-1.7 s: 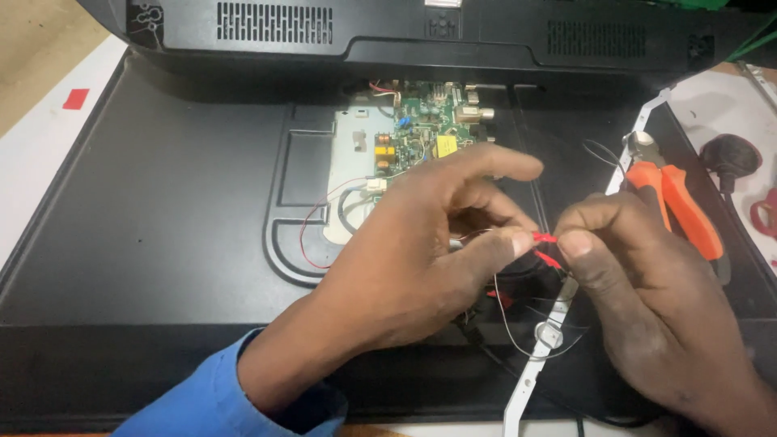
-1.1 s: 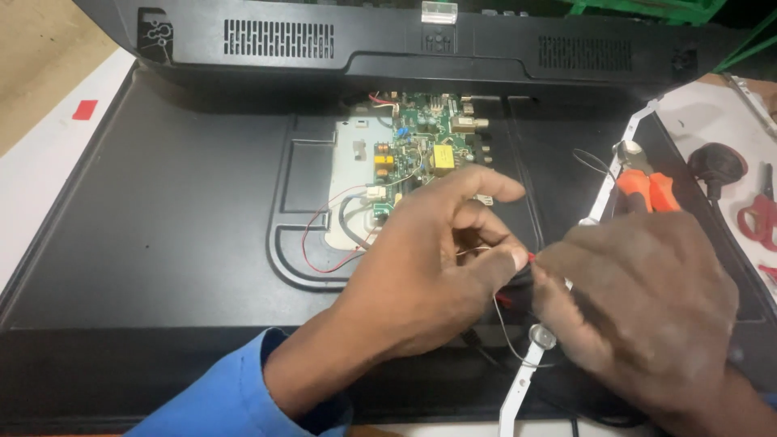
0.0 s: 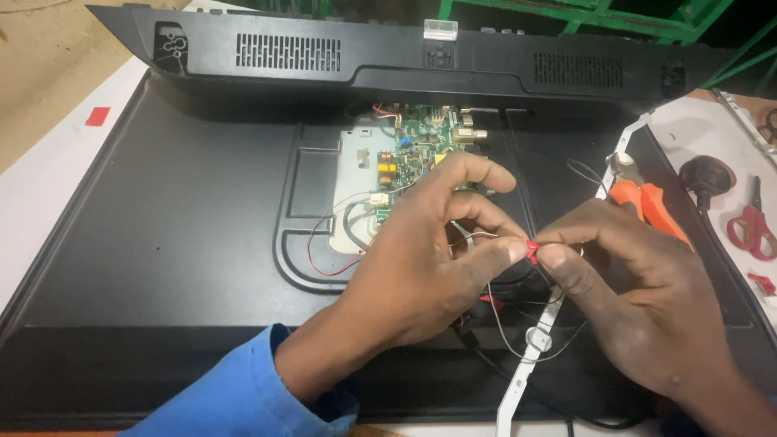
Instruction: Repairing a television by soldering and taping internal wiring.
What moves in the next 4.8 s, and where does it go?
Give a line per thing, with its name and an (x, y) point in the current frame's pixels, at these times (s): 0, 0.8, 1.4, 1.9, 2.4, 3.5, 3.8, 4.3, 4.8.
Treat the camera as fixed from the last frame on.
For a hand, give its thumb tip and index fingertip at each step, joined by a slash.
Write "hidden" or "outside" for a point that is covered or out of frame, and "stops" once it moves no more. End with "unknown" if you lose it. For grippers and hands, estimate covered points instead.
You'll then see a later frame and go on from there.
red insulating tape piece: (532, 250) (538, 247) (534, 263) (538, 259) (537, 255) (554, 272) (542, 276) (548, 270) (549, 270)
thin white spliced wire: (494, 308) (496, 313) (508, 314) (528, 307) (515, 307) (531, 337) stops
orange-handled cutting pliers: (636, 197) (636, 197) (636, 197) (636, 197) (636, 197) (636, 197) (636, 197) (659, 208) (671, 215)
left hand: (523, 242)/(514, 193) (527, 250)/(529, 252) (519, 265)/(529, 273) (514, 266)/(529, 278) (516, 258)/(520, 268) (531, 273)/(542, 286) (533, 277)/(547, 285) (526, 275)/(534, 284) (530, 275)/(535, 286)
right hand: (546, 253)/(536, 262) (536, 262)/(534, 261) (530, 250)/(548, 251) (542, 234)/(561, 244) (552, 266)/(584, 233) (568, 237)/(556, 268) (558, 250)/(537, 281) (644, 213)/(689, 207) (659, 214)/(704, 214)

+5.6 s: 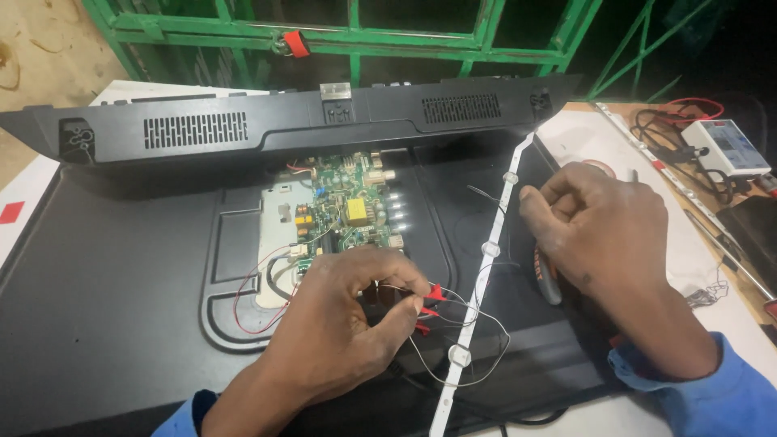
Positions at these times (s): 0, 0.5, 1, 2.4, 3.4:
thin white spliced wire: (421, 358) (422, 359) (426, 364) (424, 373) (424, 377)
orange-handled cutting pliers: (545, 261) (553, 228) stops
left hand: (421, 299)/(425, 307) (420, 301)/(426, 309) (422, 311)/(438, 313) (427, 313)/(433, 283) (428, 306)/(420, 311)
right hand: (532, 193)/(550, 215) (466, 250)/(498, 281) (442, 285)/(428, 286) (444, 283)/(433, 281) (450, 297)/(496, 334)

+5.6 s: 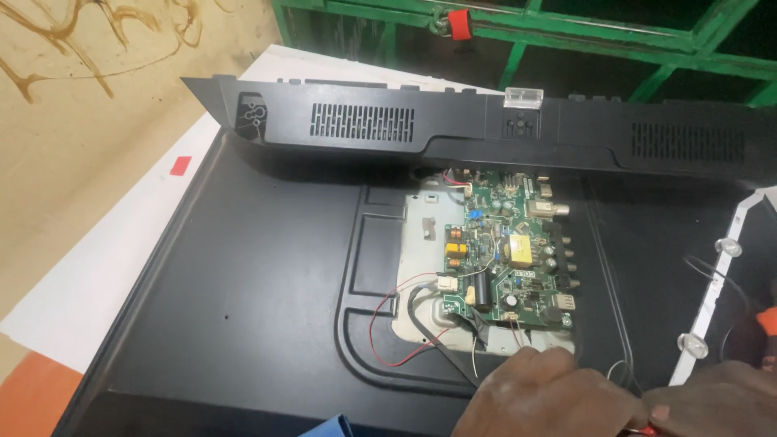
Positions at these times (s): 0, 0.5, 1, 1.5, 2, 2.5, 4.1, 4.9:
red insulating tape piece: (647, 431) (636, 429) (640, 426) (635, 435) (638, 422) (630, 411) (709, 326) (645, 345)
thin white spliced wire: (617, 367) (612, 367) (609, 367) (598, 366) (602, 365) (597, 364) (621, 375) (606, 386)
left hand: (637, 408)/(622, 435) (628, 394)/outside (634, 405)/outside (614, 400)/outside (596, 411)/outside (631, 383)/outside (589, 358)/(586, 377) (599, 364)/(591, 383)

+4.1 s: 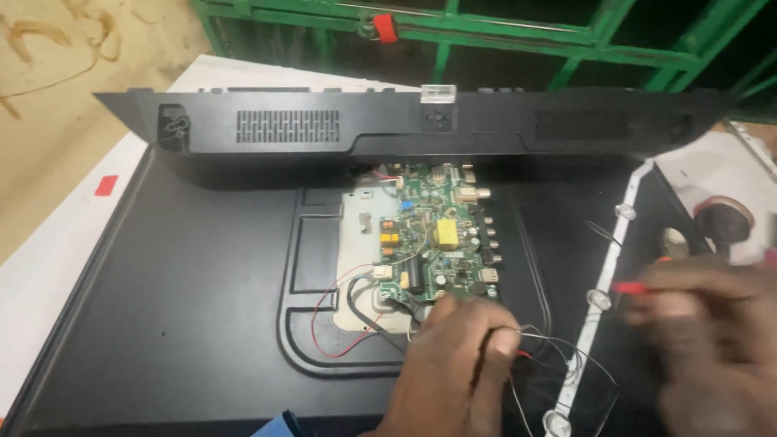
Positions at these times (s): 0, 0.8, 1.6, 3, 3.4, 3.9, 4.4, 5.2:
red insulating tape piece: (630, 288) (568, 310) (606, 327) (589, 317) (595, 328) (594, 320) (634, 267) (756, 359)
thin white spliced wire: (540, 339) (534, 351) (535, 353) (529, 349) (524, 350) (538, 346) (550, 353) (547, 404)
left hand: (509, 326)/(516, 345) (518, 330)/(520, 350) (554, 384)/(523, 379) (561, 381)/(528, 376) (547, 368)/(527, 374) (536, 353)/(530, 371) (531, 353)/(521, 367) (543, 364)/(526, 376)
right hand: (686, 283)/(664, 278) (538, 360)/(572, 310) (555, 356)/(609, 315) (551, 355)/(588, 313) (547, 359)/(589, 334) (551, 349)/(590, 322) (642, 276)/(642, 273) (774, 351)/outside

